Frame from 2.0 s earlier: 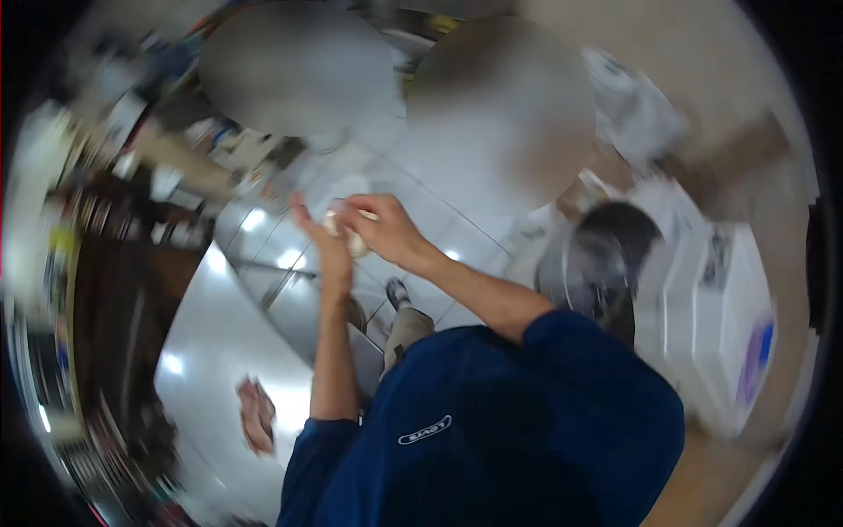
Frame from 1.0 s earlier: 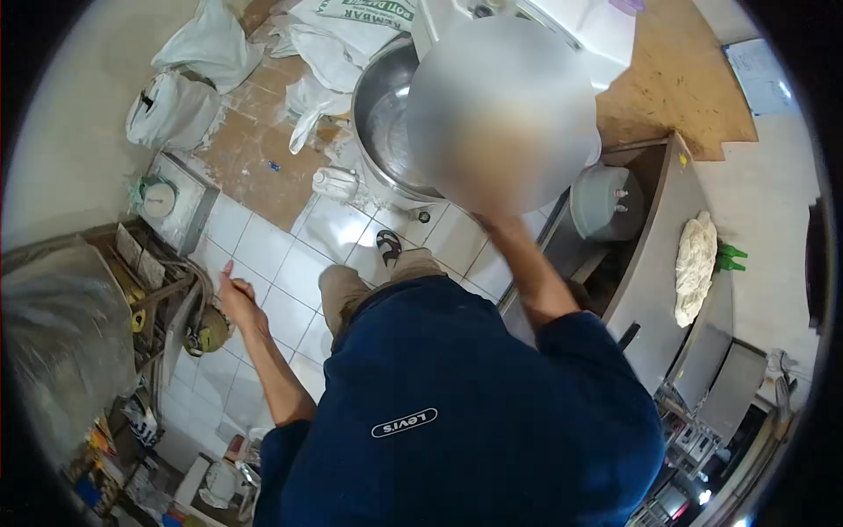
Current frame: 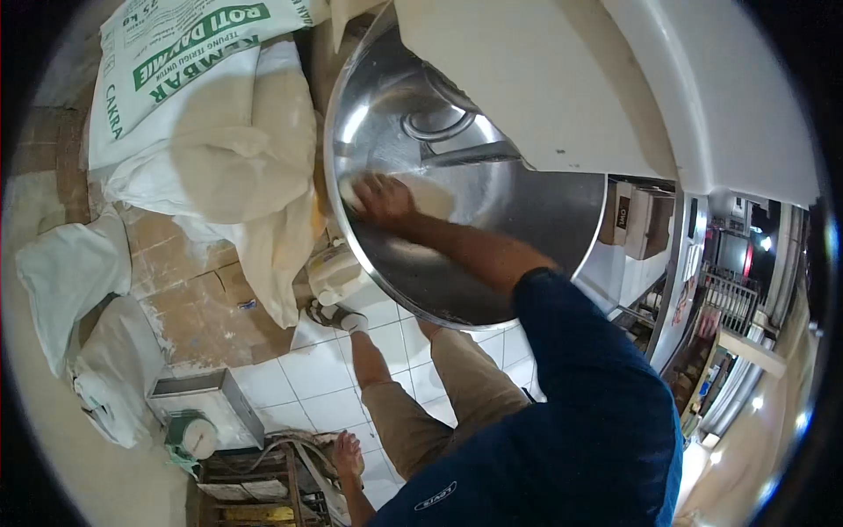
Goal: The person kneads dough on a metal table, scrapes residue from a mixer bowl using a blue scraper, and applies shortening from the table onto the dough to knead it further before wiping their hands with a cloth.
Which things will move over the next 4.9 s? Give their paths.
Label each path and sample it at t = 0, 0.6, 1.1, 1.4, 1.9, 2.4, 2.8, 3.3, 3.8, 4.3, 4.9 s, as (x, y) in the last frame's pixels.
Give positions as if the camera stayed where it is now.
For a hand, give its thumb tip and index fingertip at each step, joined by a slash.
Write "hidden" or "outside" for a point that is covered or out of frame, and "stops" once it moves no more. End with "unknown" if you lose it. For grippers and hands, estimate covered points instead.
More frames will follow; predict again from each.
small piece of dough: (353, 192) (392, 229) (374, 251) (395, 266) (363, 240) (420, 269) (428, 268) (394, 261) (420, 246) (480, 256) (483, 118)
left hand: (342, 439)/(341, 430) (404, 437)/(399, 430) (453, 402)/(445, 395) (462, 389)/(453, 383) (474, 361)/(465, 354) (472, 379)/(464, 372) (450, 384)/(441, 376) (452, 379)/(445, 372) (434, 404)/(427, 395) (420, 398)/(414, 389) (475, 387)/(469, 379)
right hand: (364, 179)/(367, 167) (347, 197)/(354, 188) (362, 240)/(362, 238) (381, 267)/(389, 266) (356, 242)/(357, 223) (440, 270)/(426, 262) (417, 275)/(398, 257) (405, 276)/(392, 261) (444, 243)/(432, 231) (491, 245)/(480, 229) (489, 121)/(486, 110)

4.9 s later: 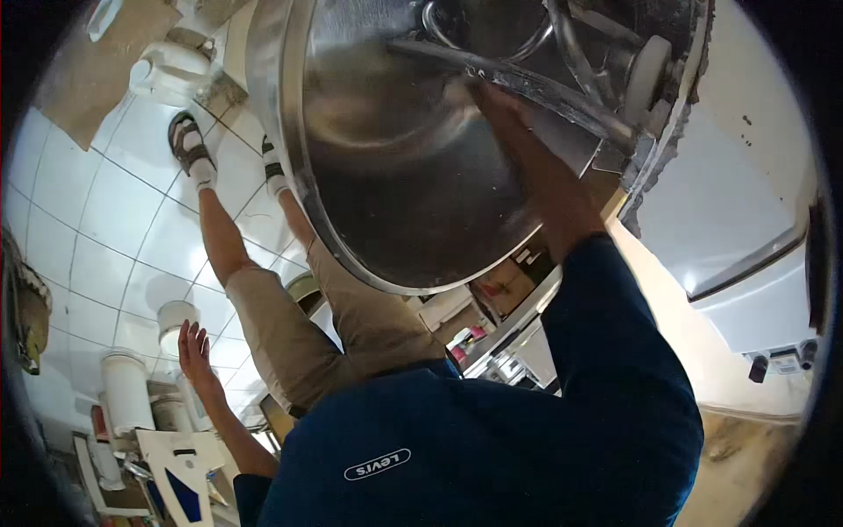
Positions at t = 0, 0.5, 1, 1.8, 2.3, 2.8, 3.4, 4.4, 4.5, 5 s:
small piece of dough: (458, 91) (433, 76) (419, 74) (467, 7) (465, 35) (428, 143) outside outside outside outside
left hand: (189, 338)/(188, 322) (215, 323)/(212, 309) (212, 321)/(209, 306) (199, 327)/(199, 315) (202, 323)/(201, 310) (206, 323)/(205, 308) (144, 330)/(145, 316) (53, 265)/(65, 253) (49, 279)/(59, 266) (43, 277)/(53, 269)
right hand: (456, 100)/(461, 94) (427, 86)/(433, 78) (433, 83)/(435, 73) (469, 79)/(475, 75) (475, 85)/(483, 83) (437, 129)/(439, 125) outside outside outside outside

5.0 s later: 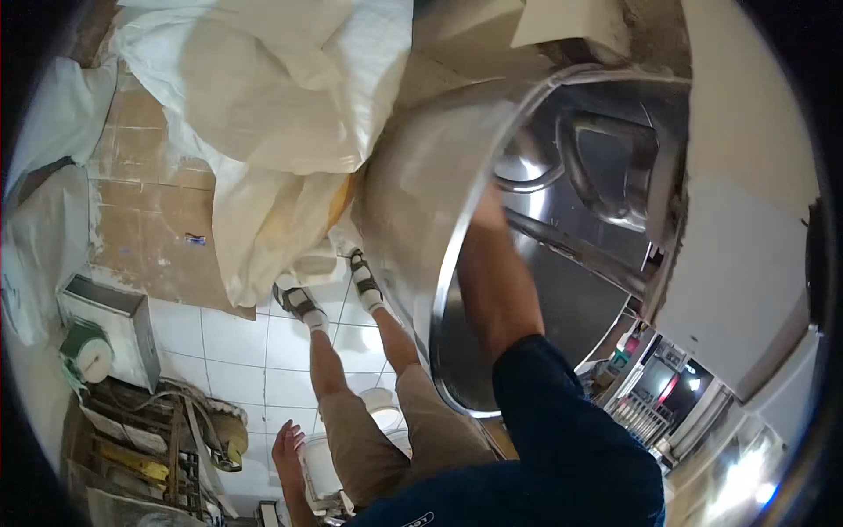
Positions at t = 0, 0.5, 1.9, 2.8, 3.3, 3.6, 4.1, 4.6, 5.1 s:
small piece of dough: (486, 100) (502, 104) (411, 278) (420, 201) (438, 233) (436, 268) (364, 231) (407, 285) (498, 222)
left hand: (287, 433)/(288, 423) (281, 428)/(282, 416) (277, 434)/(276, 421) (299, 421)/(300, 410) (328, 438)/(327, 427) (333, 441)/(331, 429) (330, 443)/(328, 432) (323, 431)/(320, 417) (329, 441)/(327, 428)
right hand: (448, 134)/(462, 118) (440, 116)/(457, 101) (419, 306)/(427, 282) (406, 228)/(427, 202) (424, 241)/(429, 217) (429, 287)/(423, 263) (385, 267)/(391, 245) (392, 274)/(392, 260) (491, 224)/(504, 218)

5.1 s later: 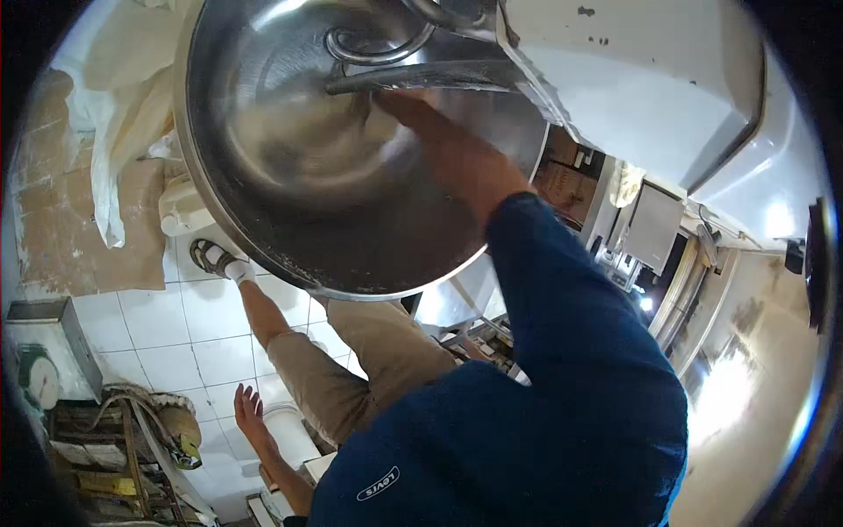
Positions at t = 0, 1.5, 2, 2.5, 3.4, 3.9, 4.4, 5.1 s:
small piece of dough: (378, 116) (324, 214) (396, 78) (516, 229) (586, 291) hidden hidden hidden
large mound of dough: (626, 184) (626, 184) (626, 184) (626, 184) (626, 184) (626, 184) (626, 184) (647, 162)
left hand: (243, 398)/(240, 385) (260, 425)/(252, 415) (159, 501)/(137, 476) (494, 342)/(480, 295) (646, 315)/(621, 307) (652, 190)/(642, 182) (636, 121)/(628, 117) (646, 155)/(649, 153)
right hand: (370, 118)/(385, 112) (342, 239)/(327, 212) (400, 81)/(381, 78) (539, 226)/(500, 208) (594, 293)/(580, 281) (706, 353)/(707, 356) (624, 188)/(616, 182) (709, 209)/(711, 218)

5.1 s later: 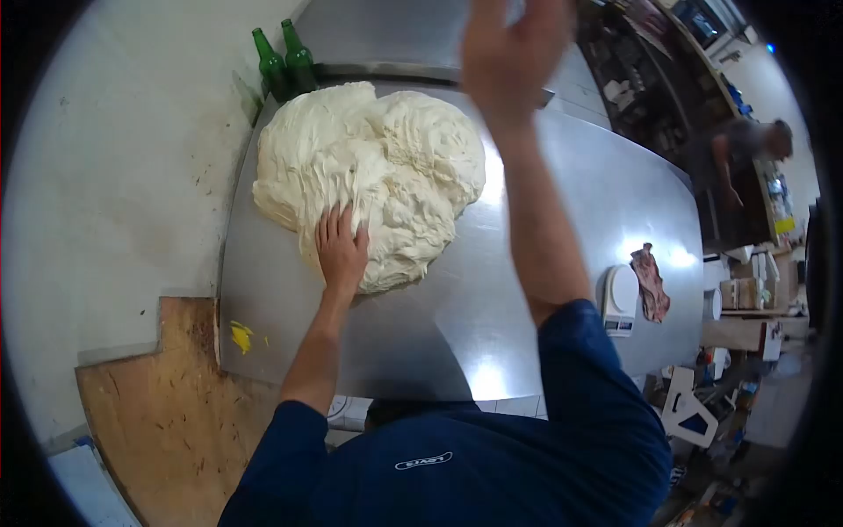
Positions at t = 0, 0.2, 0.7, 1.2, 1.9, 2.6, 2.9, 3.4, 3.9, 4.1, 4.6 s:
large mound of dough: (369, 178) (369, 181) (358, 183) (368, 178) (368, 178) (368, 178) (368, 178) (375, 185) (369, 182) (353, 176) (349, 178)
left hand: (363, 226)/(349, 206) (364, 242)/(348, 228) (362, 238)/(344, 224) (256, 391)/(260, 376) (213, 369)/(231, 346) (336, 217)/(358, 182) (353, 152)/(347, 132) (366, 81)/(361, 69) (314, 130)/(307, 111) (303, 166)/(294, 149) (319, 270)/(305, 248)
right hand: (426, 1)/outside (336, 168)/(346, 135) (360, 195)/(365, 164) (283, 340)/(276, 307) (243, 332)/(243, 334) (377, 215)/(362, 187) (360, 139)/(355, 131) (402, 99)/(403, 93) (434, 203)/(456, 190) (429, 123)/(429, 116) (276, 190)/(288, 160)

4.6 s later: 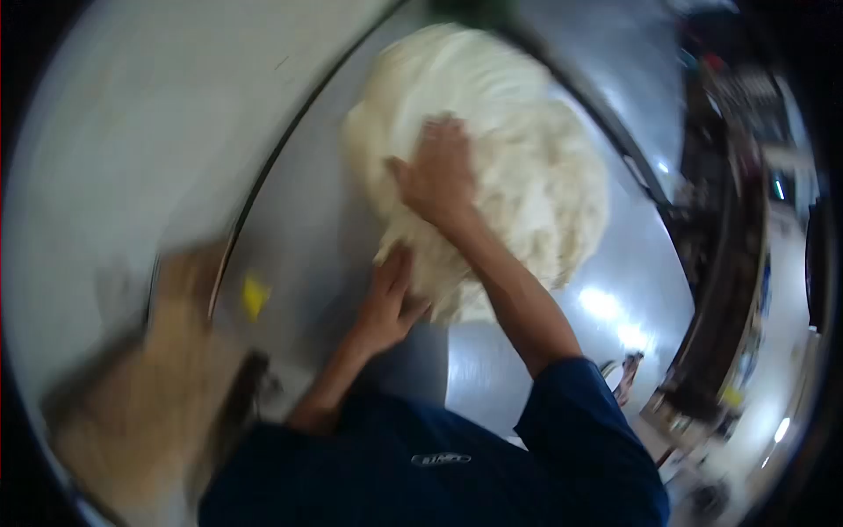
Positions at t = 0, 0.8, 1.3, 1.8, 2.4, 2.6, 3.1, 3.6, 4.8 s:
large mound of dough: (477, 171) (483, 181) (483, 181) (483, 181) (494, 194) (494, 196) (515, 206) (535, 218) (482, 188)
left hand: (422, 297)/(412, 255) (243, 393)/(245, 380) (241, 340)/(270, 320) (441, 329)/(457, 251) (436, 181)/(405, 142) (408, 193)/(387, 155) (421, 218)/(401, 178) (457, 188)/(439, 152) (385, 291)/(381, 259)
right hand: (404, 152)/(439, 119) (253, 326)/(227, 275) (318, 360)/(303, 333) (487, 391)/(479, 309) (538, 185)/(563, 173) (426, 318)/(455, 281) (542, 260)/(566, 246) (622, 273)/(630, 267) (421, 58)/(452, 37)

